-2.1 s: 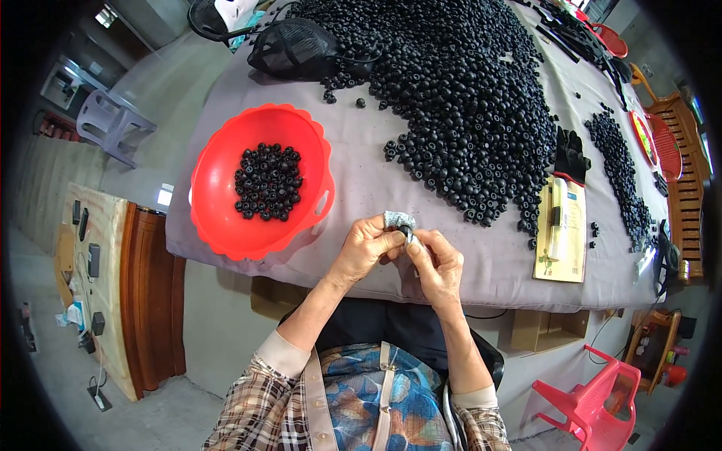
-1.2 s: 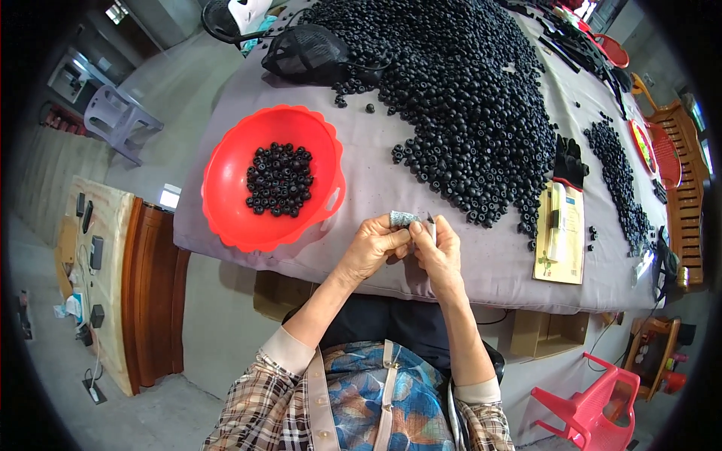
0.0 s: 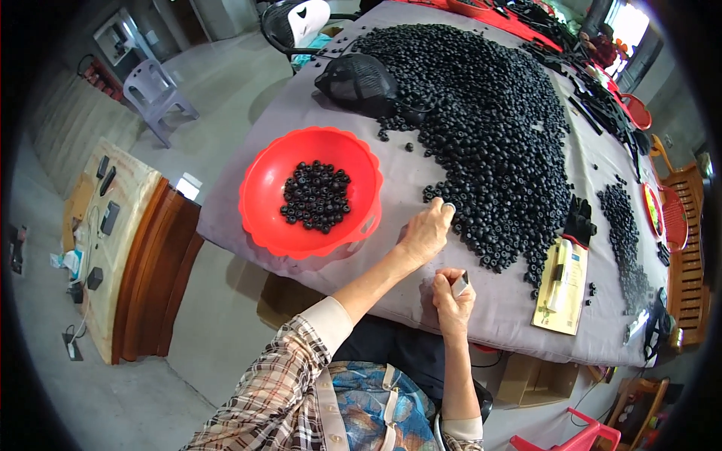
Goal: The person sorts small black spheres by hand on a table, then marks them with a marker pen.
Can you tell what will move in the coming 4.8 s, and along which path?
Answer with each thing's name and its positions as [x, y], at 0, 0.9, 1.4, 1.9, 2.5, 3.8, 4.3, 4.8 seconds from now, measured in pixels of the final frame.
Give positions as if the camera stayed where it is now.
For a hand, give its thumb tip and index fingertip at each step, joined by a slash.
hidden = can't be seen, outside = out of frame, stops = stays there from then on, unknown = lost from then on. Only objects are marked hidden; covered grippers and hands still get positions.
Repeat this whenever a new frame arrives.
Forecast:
small metal trimming knife: [460, 284] [458, 281] [453, 284] [451, 284] [429, 276] [427, 277] stops
left hand: [441, 221]/[444, 216] [433, 263]/[435, 264] [433, 268]/[437, 269] [426, 264]/[431, 262] [422, 265]/[426, 262] [421, 267]/[426, 266] stops
right hand: [438, 276]/[438, 276] [437, 273]/[438, 272] [434, 274]/[439, 264] [431, 276]/[439, 260] [427, 285]/[429, 273] stops

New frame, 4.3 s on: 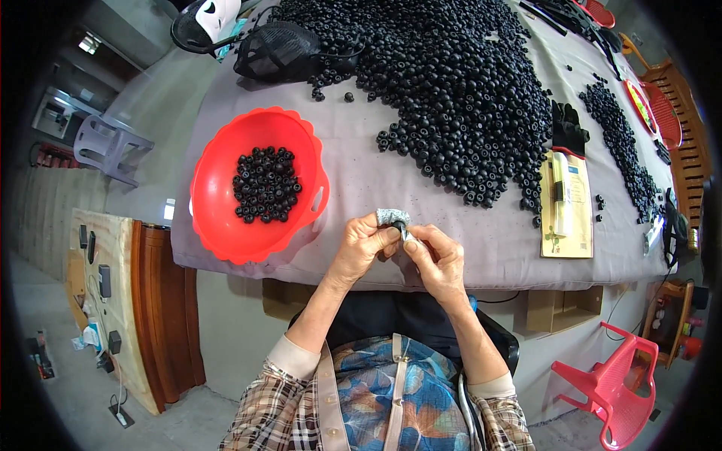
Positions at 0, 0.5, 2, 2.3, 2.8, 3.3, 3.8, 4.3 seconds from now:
small metal trimming knife: [405, 235] [403, 233] [414, 241] [418, 246] [465, 240] [464, 238] [458, 238] [430, 223]
left hand: [397, 228]/[404, 225] [397, 227]/[404, 224] [389, 221]/[399, 226] [390, 225]/[400, 223] [348, 197]/[334, 201] [445, 183]/[440, 173] [435, 175]/[433, 170] [408, 206]/[415, 205]
right hand: [407, 243]/[406, 236] [406, 241]/[406, 233] [402, 236]/[399, 212] [402, 238]/[402, 230] [447, 228]/[450, 228] [445, 229]/[447, 229] [442, 228]/[444, 227] [419, 220]/[419, 201]

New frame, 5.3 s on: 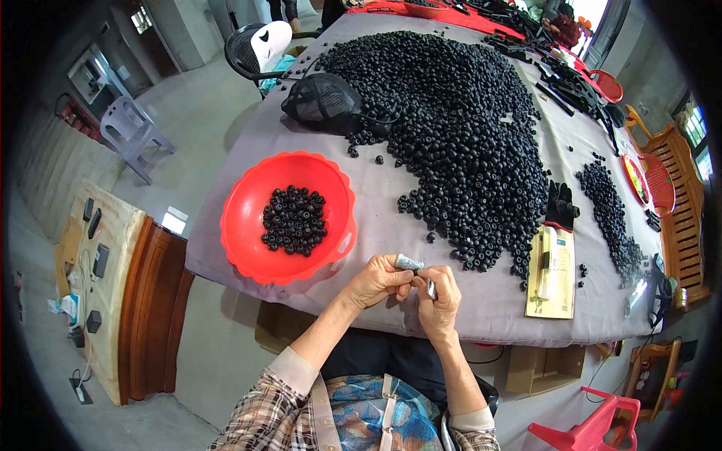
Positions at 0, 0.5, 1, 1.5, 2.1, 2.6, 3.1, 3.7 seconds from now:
small metal trimming knife: [431, 289] [428, 282] [417, 283] [418, 284] [416, 282] [415, 283] [417, 282] [438, 297]

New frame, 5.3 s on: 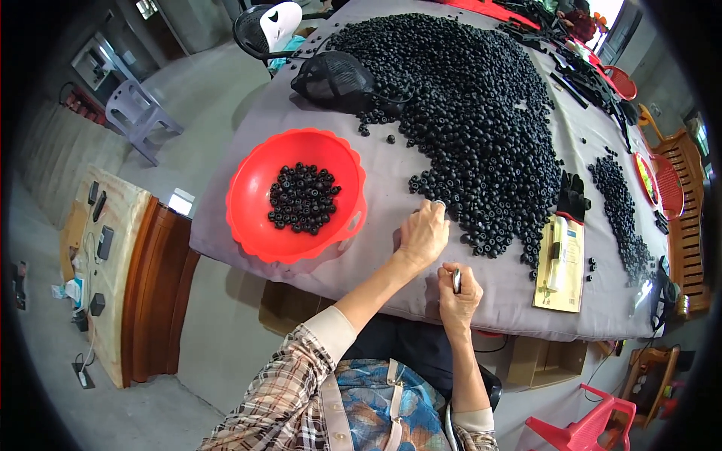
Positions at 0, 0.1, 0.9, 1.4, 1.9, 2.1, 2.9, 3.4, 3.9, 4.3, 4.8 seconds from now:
small metal trimming knife: [457, 281] [456, 280] [431, 267] [434, 271] [420, 266] [420, 265] [416, 262] [416, 265] [417, 261] [430, 275] [423, 276]
left hand: [447, 223]/[436, 213] [441, 224]/[433, 214] [414, 255]/[418, 250] [414, 260]/[418, 254] [414, 256]/[418, 252] [412, 256]/[417, 251] [409, 257]/[416, 251] [410, 258]/[415, 258] [409, 258]/[416, 255] [405, 254]/[415, 248] [406, 254]/[414, 249]
right hand: [442, 271]/[447, 269] [441, 271]/[446, 270] [423, 266]/[420, 247] [422, 267]/[423, 252] [420, 274]/[425, 260] [417, 274]/[424, 258] [417, 270]/[420, 258] [414, 271]/[417, 263] [416, 270]/[418, 263] [415, 272]/[419, 262] [415, 275]/[415, 257]

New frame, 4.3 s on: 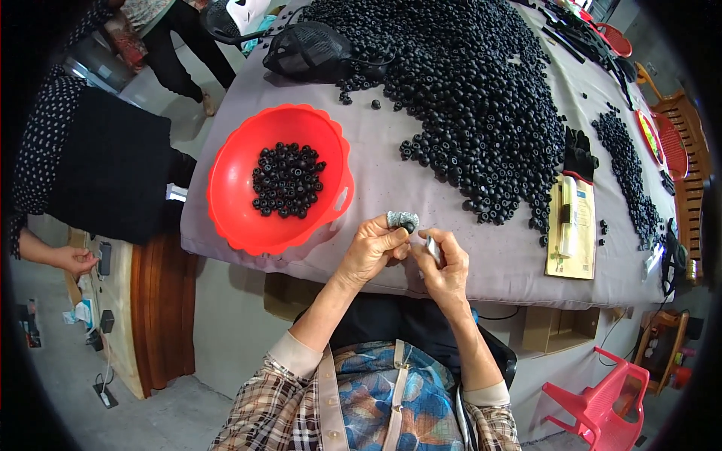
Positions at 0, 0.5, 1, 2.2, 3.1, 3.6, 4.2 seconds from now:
small metal trimming knife: [433, 249] [425, 252] [415, 242] [416, 241] [424, 246] [454, 253] [449, 253]
left hand: [403, 229]/[414, 221] [404, 229]/[413, 223] [406, 231]/[413, 224] [410, 233]/[416, 231] [405, 229]/[414, 225] [394, 233]/[398, 222] [414, 179]/[410, 166]
right hand: [416, 248]/[419, 237] [416, 250]/[415, 232] [416, 252]/[419, 235] [417, 249]/[419, 239] [414, 243]/[414, 222] [434, 244]/[439, 242] [431, 244]/[437, 243]

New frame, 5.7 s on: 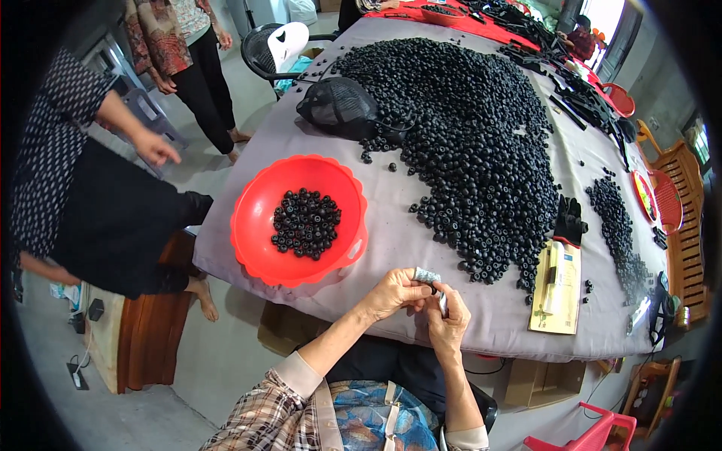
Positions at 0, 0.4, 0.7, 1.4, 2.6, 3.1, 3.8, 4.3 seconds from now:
small metal trimming knife: [443, 303] [444, 308] [442, 301] [428, 301] [428, 302] [429, 302] [438, 299] [438, 310]
right hand: [433, 298]/[436, 285] [432, 299]/[437, 291] [432, 306]/[442, 287] [424, 310]/[430, 292] [425, 310]/[428, 297] [426, 309]/[428, 300] [431, 303]/[432, 296] [421, 302]/[424, 287]

